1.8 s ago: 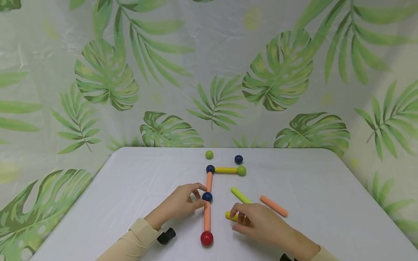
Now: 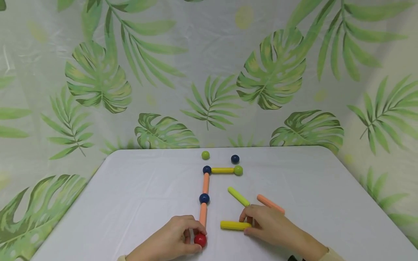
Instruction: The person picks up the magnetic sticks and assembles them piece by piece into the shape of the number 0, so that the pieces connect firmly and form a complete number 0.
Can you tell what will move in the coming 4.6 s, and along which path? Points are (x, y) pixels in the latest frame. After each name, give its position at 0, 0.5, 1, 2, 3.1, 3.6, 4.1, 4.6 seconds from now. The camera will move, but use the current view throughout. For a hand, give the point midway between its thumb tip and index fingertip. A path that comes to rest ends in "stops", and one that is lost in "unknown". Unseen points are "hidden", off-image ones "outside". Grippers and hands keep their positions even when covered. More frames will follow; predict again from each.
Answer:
yellow magnetic stick: (236, 226) (228, 238) (223, 242) stops
right hand: (244, 228) (237, 239) (233, 244) (234, 235) (239, 156) (237, 154) (237, 157) (240, 158)

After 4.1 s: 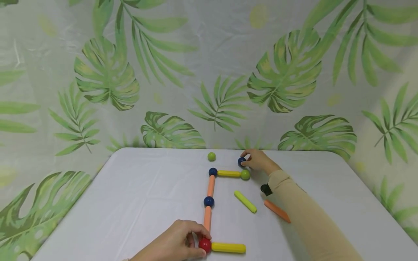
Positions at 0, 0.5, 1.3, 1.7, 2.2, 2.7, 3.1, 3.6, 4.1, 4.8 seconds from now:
dark blue ball: (242, 162) (245, 162) (255, 174) (260, 191) (263, 224) (258, 245) (254, 248) stops
right hand: (243, 160) (247, 160) (255, 173) (260, 191) (264, 222) (259, 243) (256, 247) (257, 244) (256, 223) (250, 200)

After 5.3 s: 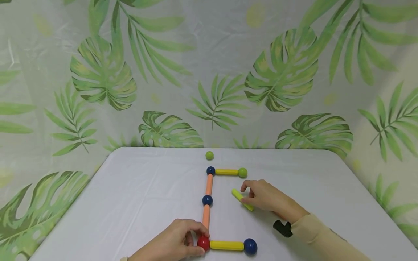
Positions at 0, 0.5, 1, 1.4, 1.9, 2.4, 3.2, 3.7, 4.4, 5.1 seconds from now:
lime green magnetic stick: (243, 200) (243, 200) (243, 200) (243, 201) (244, 204) (248, 211) (252, 221) stops
left hand: (210, 244) (210, 244) (211, 244) (211, 244) (211, 244) (211, 244) (211, 244) (211, 244) (212, 244) (206, 204)
right hand: (243, 197) (242, 199) (243, 201) (243, 201) (244, 203) (248, 209) (253, 219) (252, 219) (250, 227) (251, 227)

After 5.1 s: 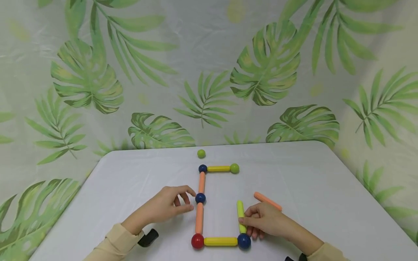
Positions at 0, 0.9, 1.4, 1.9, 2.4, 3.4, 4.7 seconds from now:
green ball: (201, 154) (201, 154) (202, 154) (204, 154) (203, 154) (214, 160) (235, 192)
left hand: (198, 201) (203, 151) (207, 152) (208, 153) (207, 154) (219, 161) (238, 191)

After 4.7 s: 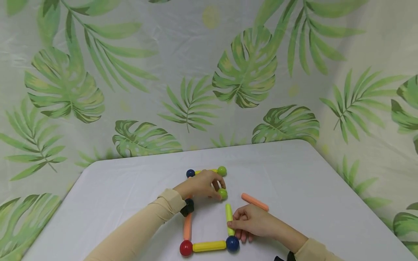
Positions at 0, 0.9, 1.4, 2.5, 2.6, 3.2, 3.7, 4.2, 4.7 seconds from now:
orange magnetic stick: (255, 202) (255, 202) (255, 202) (255, 202) (255, 202) (255, 202) (254, 203) (253, 200) (239, 181)
left hand: (225, 193) (230, 200) (230, 200) (215, 175) (212, 173) (206, 171) stops
right hand: (233, 224) (233, 224) (233, 224) (252, 201) (253, 199) (258, 199) (257, 202) (256, 201) (241, 184)

